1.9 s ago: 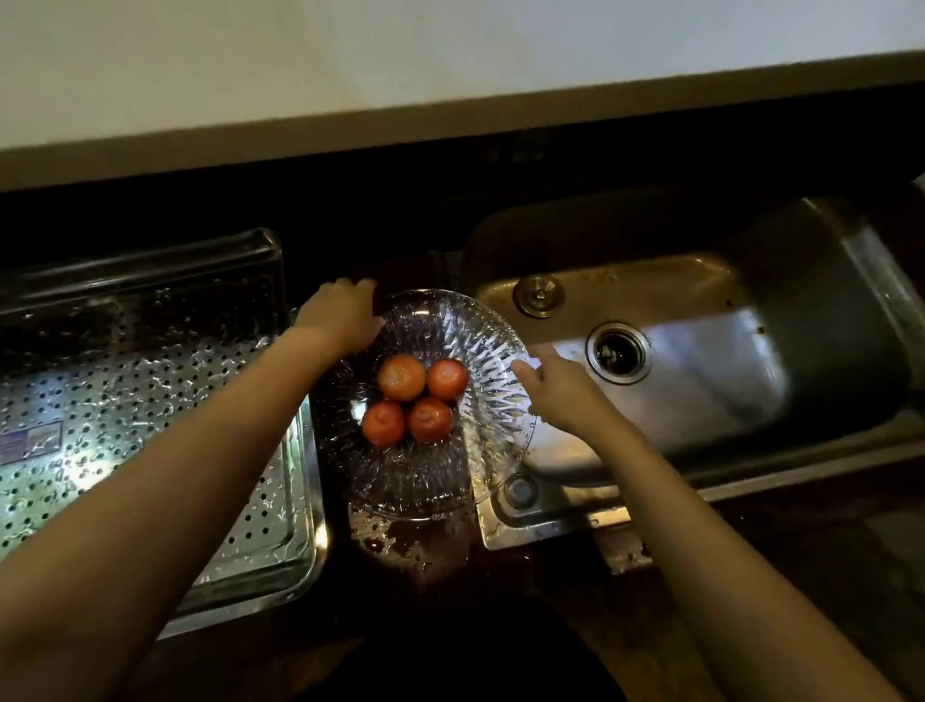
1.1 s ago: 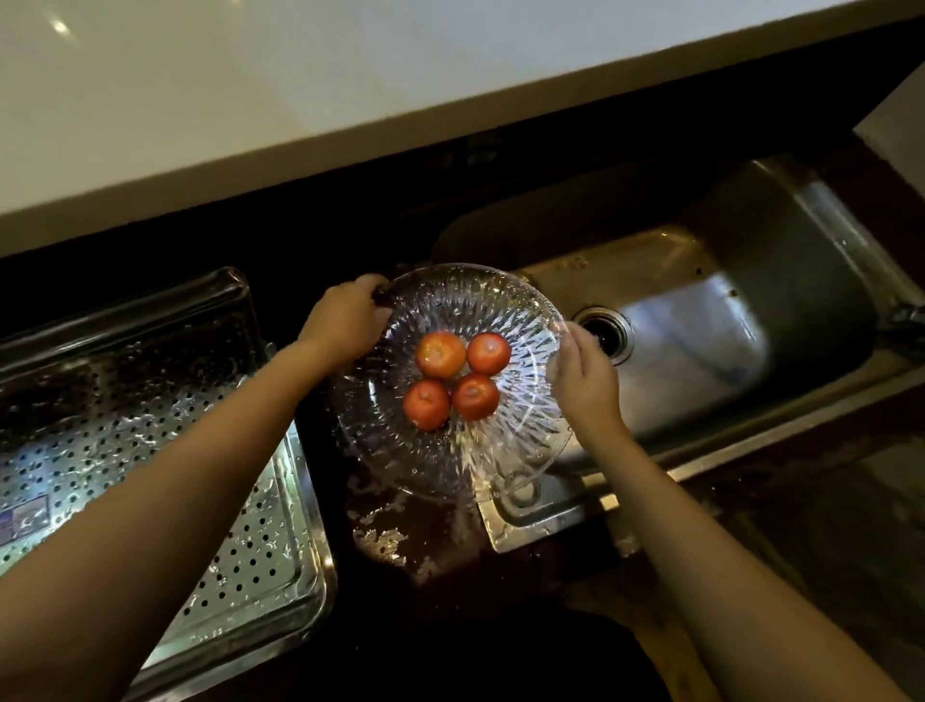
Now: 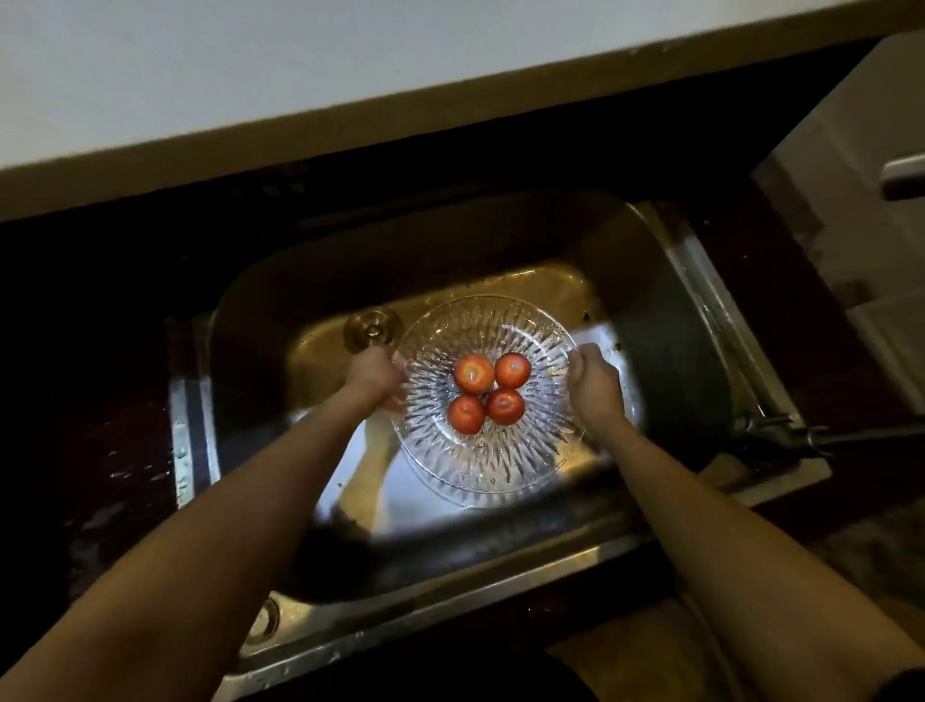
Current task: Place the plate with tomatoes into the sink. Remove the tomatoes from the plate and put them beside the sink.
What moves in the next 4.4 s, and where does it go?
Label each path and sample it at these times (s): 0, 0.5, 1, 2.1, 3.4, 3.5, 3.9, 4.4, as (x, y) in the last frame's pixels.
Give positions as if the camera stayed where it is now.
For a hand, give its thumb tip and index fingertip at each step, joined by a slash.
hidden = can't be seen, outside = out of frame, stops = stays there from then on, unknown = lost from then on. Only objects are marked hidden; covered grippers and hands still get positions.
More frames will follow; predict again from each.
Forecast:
small red tomato: (465, 414) (480, 414) (481, 414) (435, 398) (105, 466) (105, 466) (101, 468) (95, 470)
dark red tomato: (504, 407) (513, 406) (513, 406) (475, 390) (121, 421) (119, 419) (138, 426) (138, 426)
left hand: (397, 375)/(405, 373) (425, 372)/(421, 372) (428, 372)/(418, 370) (450, 415)/(428, 383) (135, 470)/(81, 455) (137, 473)/(79, 456) (106, 444)/(79, 403) (380, 409)/(373, 364)
right hand: (575, 352)/(569, 364) (573, 355)/(580, 359) (574, 365)/(580, 360) (475, 413)/(480, 378) (139, 446)/(129, 393) (138, 444)/(129, 391) (201, 416)/(175, 345) (446, 409)/(428, 348)

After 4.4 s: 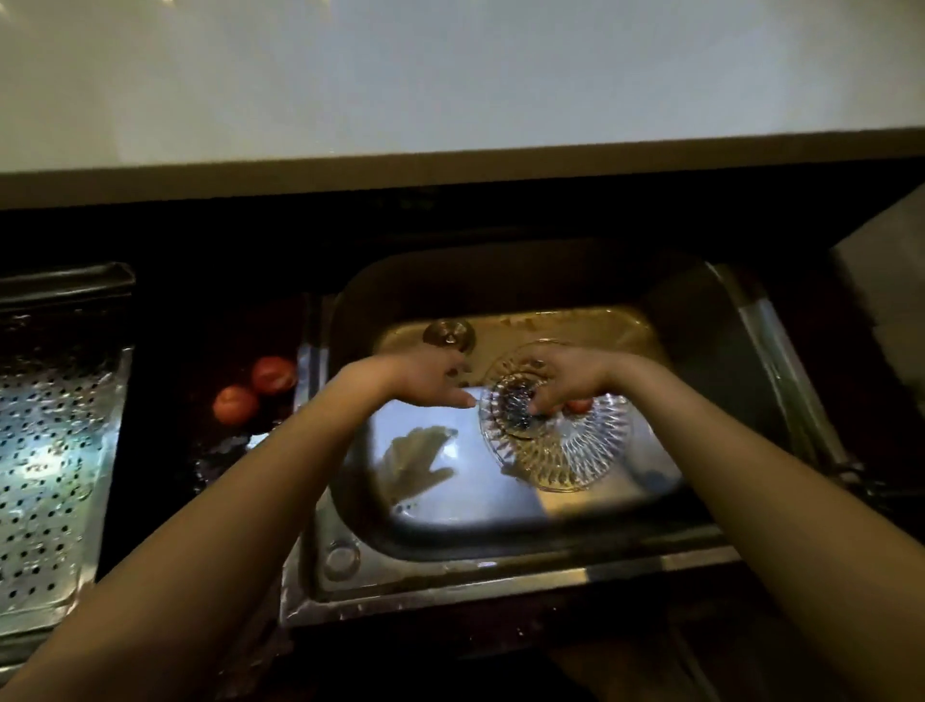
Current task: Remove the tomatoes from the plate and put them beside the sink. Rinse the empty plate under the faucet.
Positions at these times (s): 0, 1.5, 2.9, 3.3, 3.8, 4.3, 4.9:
larger orange-red tomato: hidden (496, 384) (246, 447) (235, 448) (225, 450) stops
red tomato with pale stem scar: (578, 404) (532, 375) (271, 423) stops
left hand: (476, 397)/(469, 360) (508, 406)/(496, 361) (256, 470)/(213, 426) (242, 462)/(206, 411) (422, 408)/(418, 366) (497, 418)/(492, 412) (496, 380)/(496, 385)
right hand: (529, 410)/(514, 356) (532, 394)/(530, 354) (267, 448)/(266, 394) (288, 450)/(285, 394) (473, 427)/(464, 386) (623, 442)/(639, 429) (625, 434)/(625, 448)

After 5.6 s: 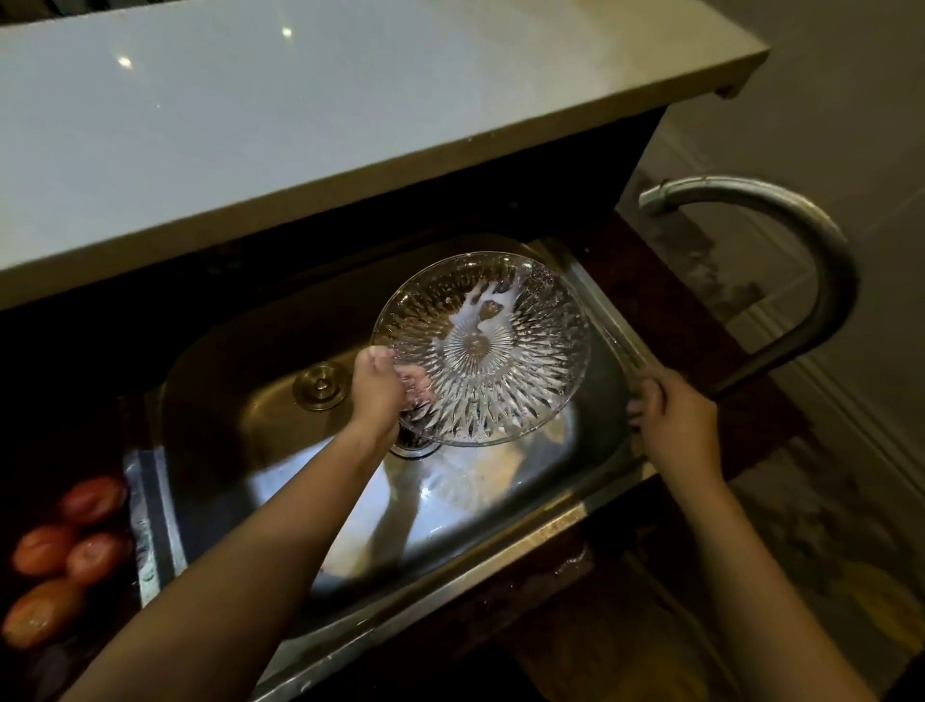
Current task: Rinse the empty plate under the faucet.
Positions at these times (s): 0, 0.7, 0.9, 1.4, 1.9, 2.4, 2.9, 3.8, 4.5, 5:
clear cut-glass plate: (480, 347) (517, 326) (520, 325) (540, 323) (570, 313) (551, 316) (557, 276) (547, 288) (488, 278) (496, 308)
metal faucet handle: (649, 388) (644, 359) (642, 357) hidden hidden hidden hidden hidden (658, 375) (658, 375)
left hand: (381, 351)/(394, 353) (411, 324)/(426, 329) (414, 324)/(429, 331) (432, 315)/(447, 321) (612, 326)/(612, 278) (561, 274)/(561, 233) (616, 325)/(623, 276) (443, 267)/(473, 277) (404, 274)/(431, 271) (411, 301)/(419, 304)
right hand: (650, 381)/(634, 373) (652, 384)/(633, 374) (650, 373)/(630, 370) (643, 325)/(615, 339) (688, 300)/(637, 322) (677, 313)/(622, 330) (681, 285)/(632, 299) (669, 283)/(625, 303) (482, 376)/(487, 325) (595, 292)/(573, 297)

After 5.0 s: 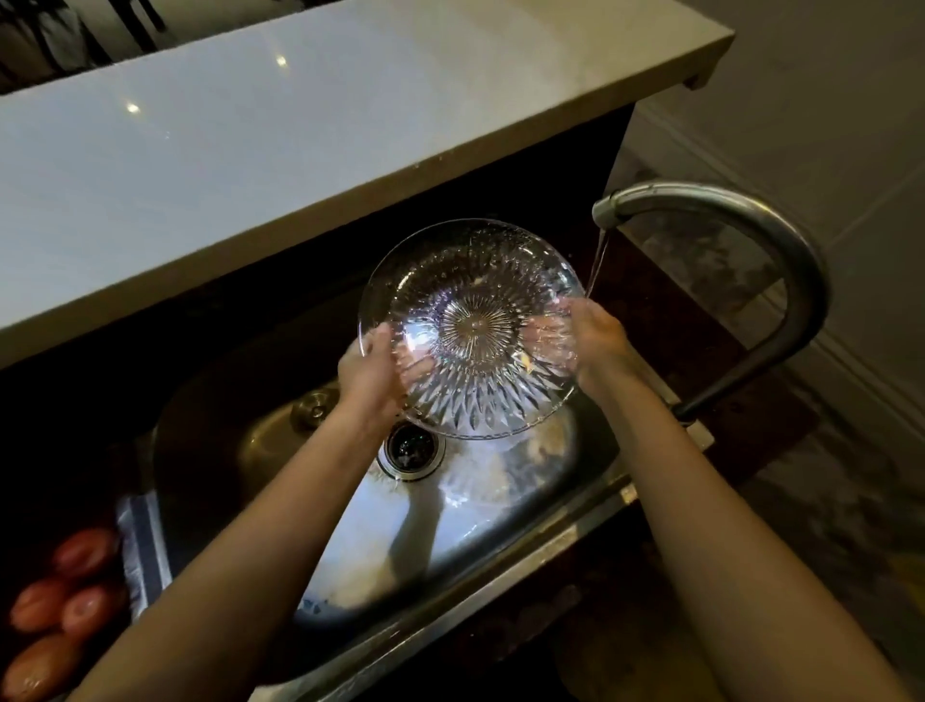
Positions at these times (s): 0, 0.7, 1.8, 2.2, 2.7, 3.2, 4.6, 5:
clear cut-glass plate: (473, 327) (535, 313) (489, 323) (514, 347) (496, 336) (524, 332) (523, 329) (539, 305)
left hand: (385, 328)/(394, 330) (527, 267)/(516, 225) (470, 270)/(515, 292) (455, 334)/(478, 329) (403, 334)/(450, 319) (441, 312)/(419, 302) (431, 308)/(450, 299) (437, 297)/(459, 280)
right hand: (572, 302)/(550, 310) (649, 308)/(613, 307) (502, 372)/(505, 318) (541, 298)/(567, 268) (539, 328)/(546, 278) (617, 280)/(597, 294) (533, 365)/(536, 313) (452, 361)/(440, 311)

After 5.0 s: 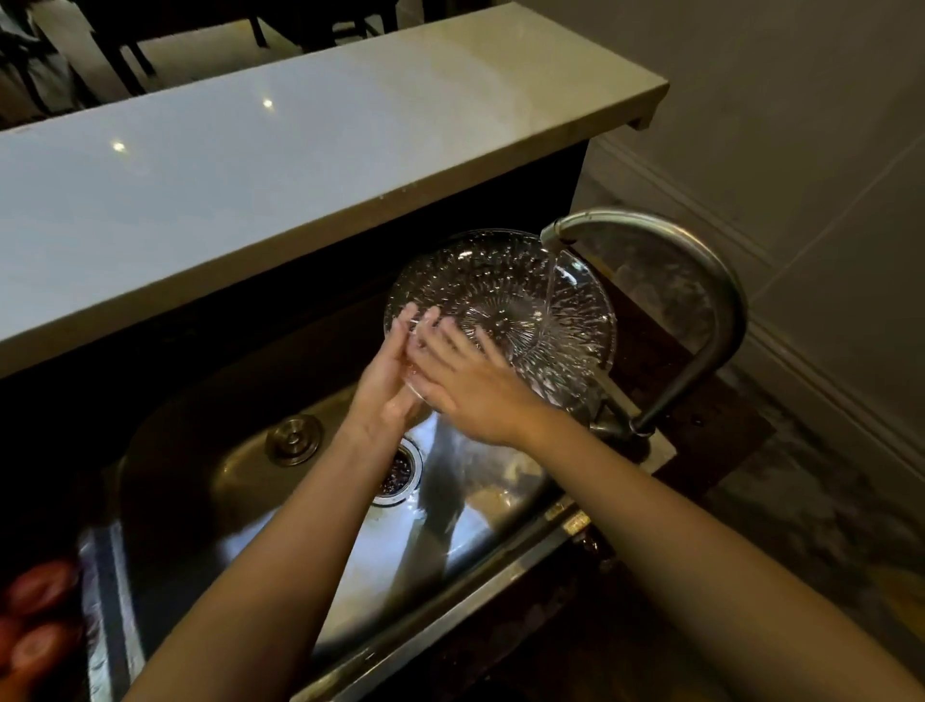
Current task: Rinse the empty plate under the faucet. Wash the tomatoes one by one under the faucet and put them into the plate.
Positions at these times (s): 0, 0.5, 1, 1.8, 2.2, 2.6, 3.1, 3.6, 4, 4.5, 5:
clear cut-glass plate: (502, 324) (465, 352) (385, 456) (327, 526) (325, 524) (317, 521) stops
red tomato with pale stem scar: (45, 648) (45, 648) (45, 648) (45, 648) (45, 648) (45, 648) (45, 648) (42, 641) (144, 514) (446, 368) (527, 338)
left hand: (405, 319)/(426, 302) (376, 365)/(392, 352) (305, 458)/(316, 453) (248, 579)/(230, 564) (247, 587)/(229, 560) (229, 573)/(215, 545) outside/(160, 658) outside/(157, 648) (136, 592)/(137, 555) (432, 352)/(453, 360) (509, 325)/(528, 324)
right hand: (419, 379)/(407, 332) (550, 302)/(562, 305) (477, 447)/(469, 451) (383, 449)/(386, 454) (381, 460)/(380, 456) (341, 466)/(344, 440) (59, 649)/(49, 595) (54, 655)/(38, 610) (162, 532)/(145, 491) (452, 382)/(450, 347) (548, 330)/(530, 317)

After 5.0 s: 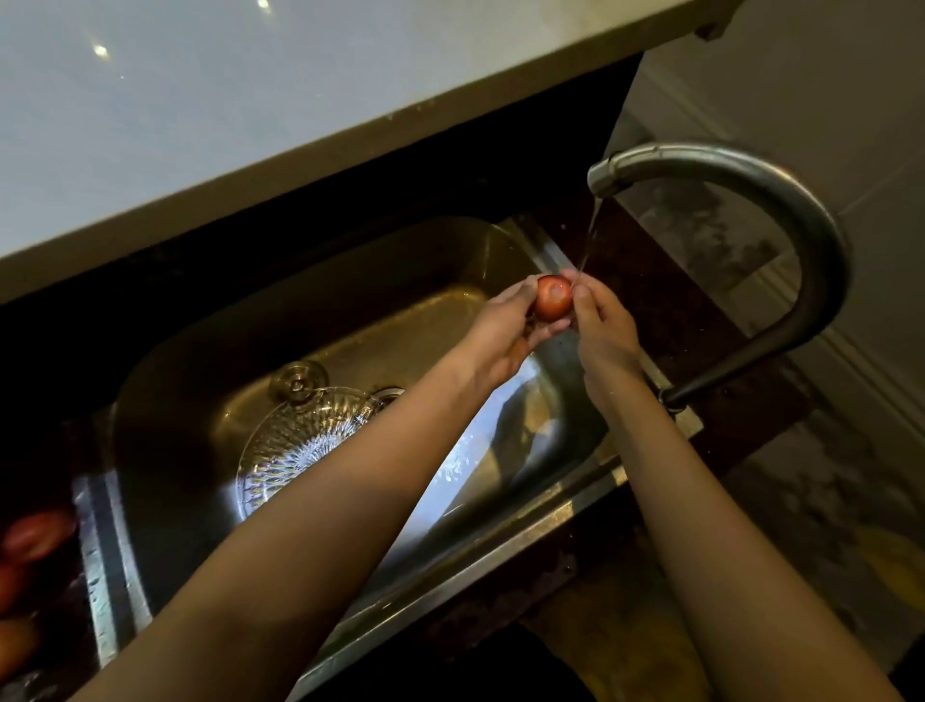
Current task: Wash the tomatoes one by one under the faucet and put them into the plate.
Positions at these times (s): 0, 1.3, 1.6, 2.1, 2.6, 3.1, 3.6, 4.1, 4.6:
red tomato with pale stem scar: (552, 297) (572, 282) (583, 282) (555, 281) (572, 277) (579, 284) (490, 335) (328, 442) (292, 491)
left hand: (533, 280)/(555, 281) (570, 250)/(599, 268) (582, 255)/(608, 264) (532, 252)/(563, 285) (554, 242)/(586, 293) (558, 248)/(583, 279) (491, 296)/(496, 340) (217, 521)/(214, 477) (162, 618)/(137, 578)
right hand: (577, 288)/(557, 272) (589, 242)/(563, 250) (594, 250)/(560, 256) (549, 270)/(534, 259) (595, 248)/(564, 264) (566, 276)/(555, 262) (476, 357)/(480, 306) (336, 456)/(333, 419) (301, 502)/(300, 466)

